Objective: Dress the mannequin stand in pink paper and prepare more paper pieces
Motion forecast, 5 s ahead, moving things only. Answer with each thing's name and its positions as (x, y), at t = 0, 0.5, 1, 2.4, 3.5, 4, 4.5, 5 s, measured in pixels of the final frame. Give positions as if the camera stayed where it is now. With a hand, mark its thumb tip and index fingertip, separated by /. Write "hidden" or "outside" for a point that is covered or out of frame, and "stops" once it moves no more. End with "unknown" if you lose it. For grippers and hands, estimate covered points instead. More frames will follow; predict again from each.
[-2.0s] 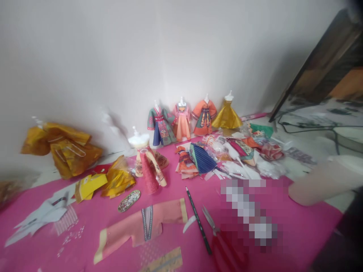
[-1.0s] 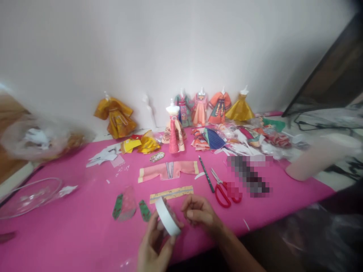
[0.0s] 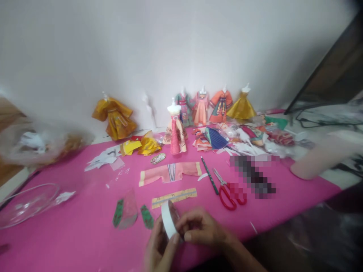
white tape roll: (170, 221) (174, 213) (179, 215) (191, 199) (187, 201) stops
dark green dotted pencil: (210, 176) (210, 176) (210, 176) (244, 190) (249, 208) (241, 219) stops
right hand: (184, 243)/(174, 235) (188, 214)/(182, 219) (216, 166)/(212, 165) (211, 192)/(213, 195) (205, 208)/(207, 208) (201, 213)/(200, 212) stops

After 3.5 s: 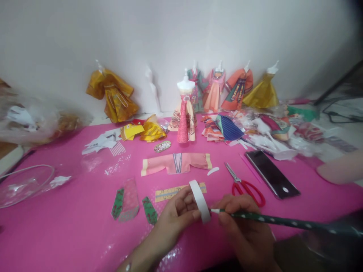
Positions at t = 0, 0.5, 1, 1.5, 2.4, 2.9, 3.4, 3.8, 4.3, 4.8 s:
dark green dotted pencil: (285, 221) (273, 235) (272, 235) (274, 236) (276, 235) (276, 235) stops
left hand: (205, 212)/(205, 188) (209, 216)/(205, 192) (208, 218)/(204, 194) (209, 219)/(204, 193) (210, 218)/(204, 192) (210, 219)/(203, 193) (211, 219)/(204, 193) (211, 220)/(204, 194) (213, 224)/(205, 194) (214, 222)/(204, 201)
right hand: (223, 213)/(227, 216) (218, 220)/(220, 222) (216, 220)/(219, 224) (216, 220)/(220, 226) (217, 218)/(219, 223) (218, 218)/(220, 223) (216, 217)/(219, 222) stops

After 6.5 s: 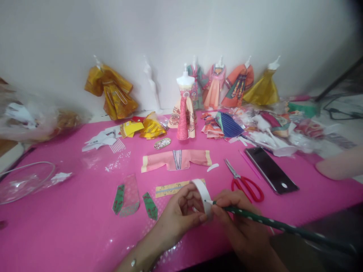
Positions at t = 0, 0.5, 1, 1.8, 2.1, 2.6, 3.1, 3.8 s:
white tape roll: (202, 199) (202, 200) (202, 200) (204, 200) (204, 200) (204, 201) (198, 198) (194, 194)
dark green dotted pencil: (277, 224) (277, 225) (277, 223) (278, 222) (279, 221) (286, 216) (276, 216) (269, 173)
left hand: (214, 219)/(207, 196) (213, 220)/(206, 198) (214, 221)/(206, 199) (216, 225)/(208, 201) (216, 224)/(209, 201) (215, 224)/(210, 199) (203, 212)/(202, 184) (200, 203)/(196, 178)
right hand: (216, 206)/(218, 212) (217, 207)/(220, 211) (218, 206)/(220, 211) (218, 205)/(221, 211) (217, 203)/(221, 208) (223, 200)/(226, 203) (234, 181)/(225, 174) (250, 146)/(237, 139)

